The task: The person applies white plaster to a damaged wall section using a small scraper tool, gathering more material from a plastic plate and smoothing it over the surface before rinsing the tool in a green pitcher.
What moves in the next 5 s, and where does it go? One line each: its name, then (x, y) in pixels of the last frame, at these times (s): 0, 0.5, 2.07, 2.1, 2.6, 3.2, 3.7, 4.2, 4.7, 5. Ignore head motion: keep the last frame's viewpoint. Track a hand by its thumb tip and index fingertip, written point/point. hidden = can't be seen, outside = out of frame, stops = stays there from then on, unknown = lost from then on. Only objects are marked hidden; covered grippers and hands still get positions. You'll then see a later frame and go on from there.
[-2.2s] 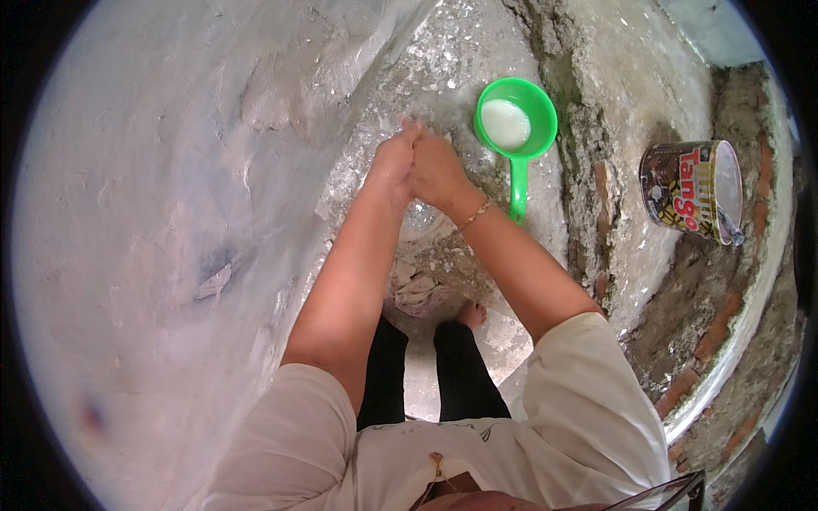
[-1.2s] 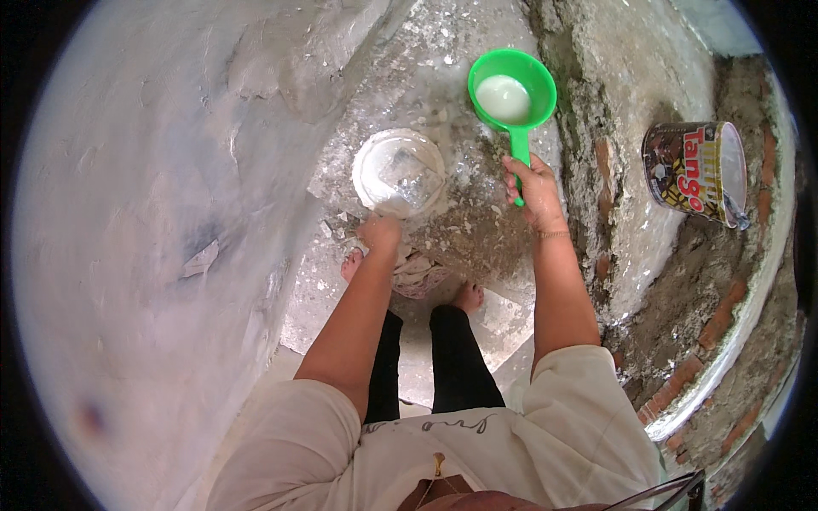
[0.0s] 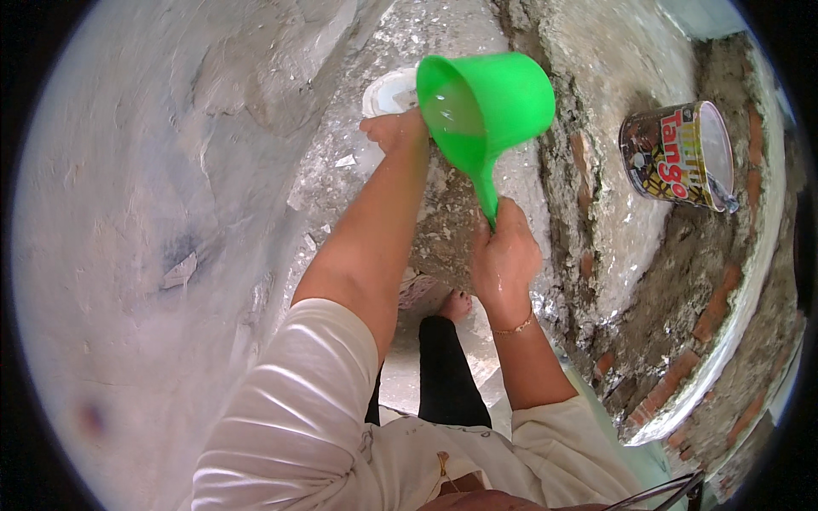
green plastic water dipper: (486, 110) (462, 53) (628, 156) (629, 160) (614, 190) (580, 215) (604, 227) (740, 349) hidden (776, 340)
white plastic plate with square scraper: (394, 95) (395, 88) hidden hidden (395, 249) (455, 271) (448, 285) (697, 466) (729, 467) (725, 465)
left hand: (421, 105)/(376, 123) (419, 67)/(373, 73) (358, 123)/(353, 101) (356, 127)/(352, 104) (365, 221)/(351, 210) (410, 243)/(380, 222) (382, 234)/(362, 195) (549, 317)/(542, 238) (690, 390)/(695, 354) (683, 405)/(691, 356)
right hand: (486, 222)/(496, 212) (496, 171)/(498, 150) (590, 277)/(610, 242) (590, 280)/(610, 246) (578, 304)/(594, 285) (574, 328)/(588, 299) (575, 328)/(578, 319) (685, 456)/(684, 445) (729, 462)/(730, 449) (745, 398)/(740, 396)

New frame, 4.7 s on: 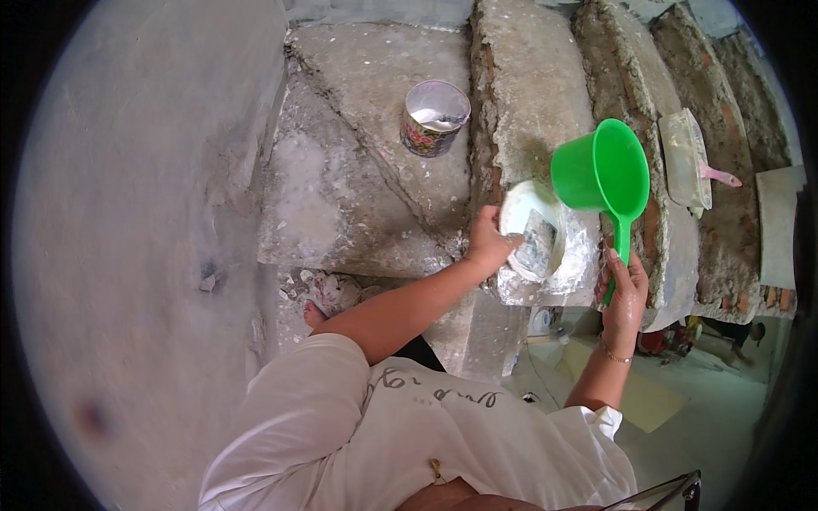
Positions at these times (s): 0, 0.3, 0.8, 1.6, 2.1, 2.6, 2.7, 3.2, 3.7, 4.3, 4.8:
green plastic water dipper: (603, 172) (596, 153) (584, 150) (589, 158) stops
white plastic plate with square scraper: (532, 230) (536, 236) (543, 251) stops
Tango wafer tin: (435, 118) (435, 118) (435, 118) (435, 118) (439, 119) (442, 128) (446, 134) (467, 233) (565, 143) (540, 77) (553, 73)
left hand: (522, 235)/(506, 212) (533, 250)/(506, 216) (391, 252)/(368, 223) (272, 377)/(259, 378) (300, 437)/(294, 442) (305, 416)/(299, 419) (306, 412)/(300, 415) (283, 395)/(278, 393) (272, 401)/(267, 397) (275, 405)/(271, 402) (285, 401)/(279, 398)
right hand: (613, 252)/(608, 246) (601, 209)/(599, 214) (598, 194)/(598, 202) (478, 142)/(477, 154) (449, 128)/(443, 127) (485, 141)/(477, 148) (495, 149)/(486, 156) (540, 247)/(534, 253) (615, 192)/(597, 192) (560, 90)/(550, 89) (562, 72)/(556, 70)

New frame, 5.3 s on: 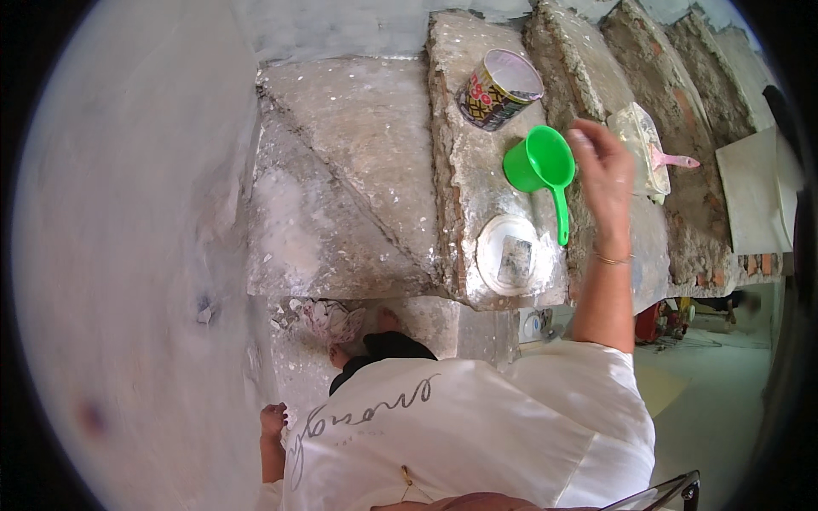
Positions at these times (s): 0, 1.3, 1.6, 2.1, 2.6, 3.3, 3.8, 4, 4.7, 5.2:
putty knife with dark handle: (524, 96) (524, 96) (524, 96) (524, 96) (524, 96) (524, 96) (527, 88) (528, 85) (558, 98) (346, 293)
left hand: (284, 407)/(281, 407) (283, 399)/(280, 397) (285, 399)/(282, 397) (290, 395)/(287, 393) (287, 397)/(283, 393) (289, 400)/(286, 399) (302, 428)/(298, 428) (307, 434)/(304, 432) (298, 412)/(295, 412) (300, 426)/(301, 426)
right hand: (575, 134)/(577, 124) (674, 166)/(671, 153) (681, 149)/(683, 139) (576, 232)/(584, 213) (569, 238)/(582, 224) (541, 98)/(543, 92) (519, 85)/(524, 80) (531, 88)/(534, 82) (560, 126)/(564, 118) (368, 305)/(368, 297)

